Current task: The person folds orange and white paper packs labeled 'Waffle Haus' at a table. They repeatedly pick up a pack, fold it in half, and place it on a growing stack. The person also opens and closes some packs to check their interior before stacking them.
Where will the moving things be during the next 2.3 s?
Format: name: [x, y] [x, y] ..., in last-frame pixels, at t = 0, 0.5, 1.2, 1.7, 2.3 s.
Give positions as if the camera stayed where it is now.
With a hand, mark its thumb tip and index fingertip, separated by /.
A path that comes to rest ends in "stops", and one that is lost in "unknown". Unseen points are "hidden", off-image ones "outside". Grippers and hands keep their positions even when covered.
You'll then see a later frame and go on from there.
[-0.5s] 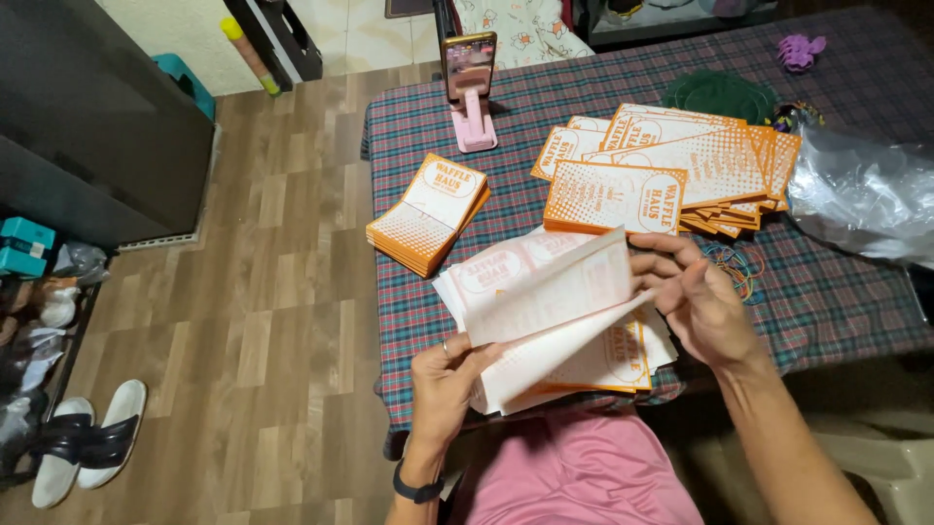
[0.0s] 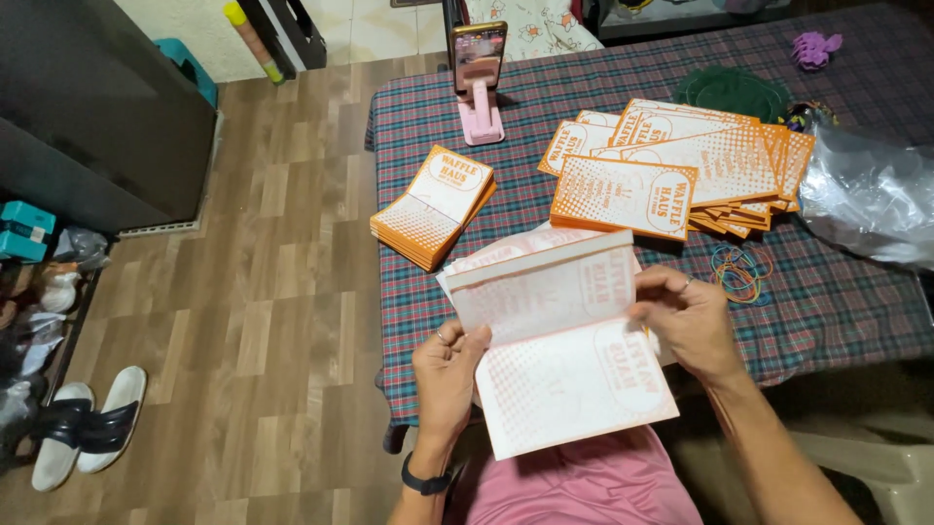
opened orange and white Waffle Haus paper pack: [560, 341] [554, 349] [429, 357] [537, 356] [547, 353]
left hand: [484, 331]/[490, 326] [475, 339]/[481, 335] [355, 350]/[360, 349] [464, 339]/[473, 340] [470, 340]/[477, 339]
right hand: [626, 311]/[631, 290] [617, 316]/[626, 290] [616, 321]/[602, 310] [609, 324]/[616, 296] [602, 314]/[614, 314]

